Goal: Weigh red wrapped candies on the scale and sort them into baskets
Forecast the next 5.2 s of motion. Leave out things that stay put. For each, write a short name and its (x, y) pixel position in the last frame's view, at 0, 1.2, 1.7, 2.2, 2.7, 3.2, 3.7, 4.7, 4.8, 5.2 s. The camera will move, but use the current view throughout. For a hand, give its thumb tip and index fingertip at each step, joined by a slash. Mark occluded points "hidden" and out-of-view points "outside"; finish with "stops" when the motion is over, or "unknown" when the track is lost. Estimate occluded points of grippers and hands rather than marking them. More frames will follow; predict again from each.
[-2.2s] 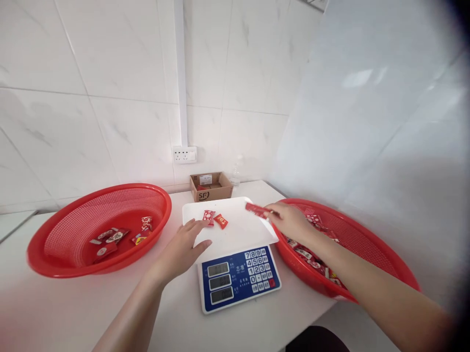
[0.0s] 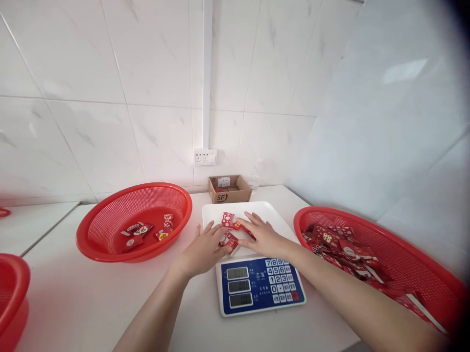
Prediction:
square red candy packet: (229, 242) (236, 231) stops
red packet with colorful print: (248, 230) (266, 223) stops
red and white candy packet: hidden hidden hidden hidden hidden hidden hidden (290, 229) (277, 234) (260, 236)

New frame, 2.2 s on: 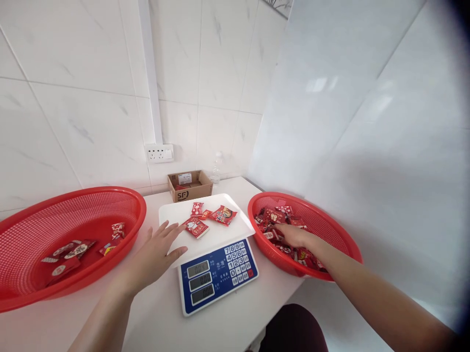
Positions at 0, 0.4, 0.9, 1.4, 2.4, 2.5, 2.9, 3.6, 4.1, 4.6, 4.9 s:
red and white candy packet: hidden hidden hidden hidden (239, 218) (229, 224) (215, 229) (211, 229) stops
right hand: (282, 239)/(270, 229) (287, 223)/(283, 212) (291, 238)/(283, 234) (290, 230)/(288, 231) (245, 213)/(247, 219) (235, 217)/(237, 223) (219, 223)/(221, 227) (253, 218)/(253, 213) (276, 227)/(279, 223) (230, 230)/(232, 223) (204, 232)/(211, 229)

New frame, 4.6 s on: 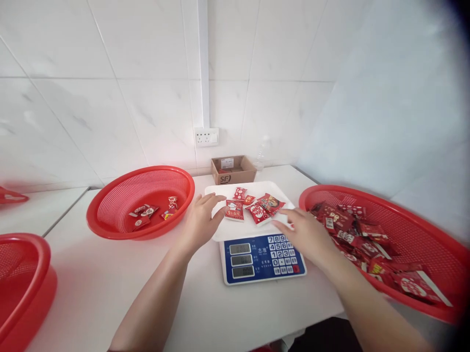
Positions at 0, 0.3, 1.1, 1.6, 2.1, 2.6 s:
oblong red candy with white label: hidden hidden hidden (344, 211) (252, 219) (246, 221)
right hand: (277, 219)/(279, 211) (248, 215)/(255, 214) (327, 243)/(324, 237) (331, 208)/(329, 215) (258, 207)/(263, 214) (254, 205)/(250, 197)

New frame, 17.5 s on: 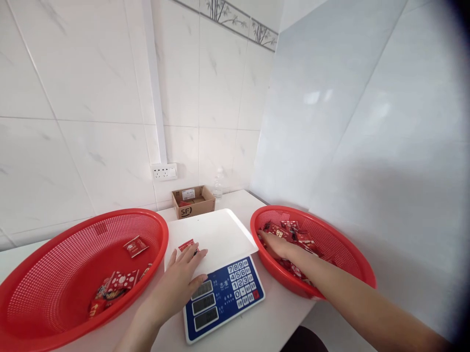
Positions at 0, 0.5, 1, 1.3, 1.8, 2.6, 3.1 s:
small orange-red candy: hidden hidden hidden (285, 217) (191, 245) stops
large red candy packet: hidden hidden hidden (287, 231) (219, 241) (208, 237) (204, 245)

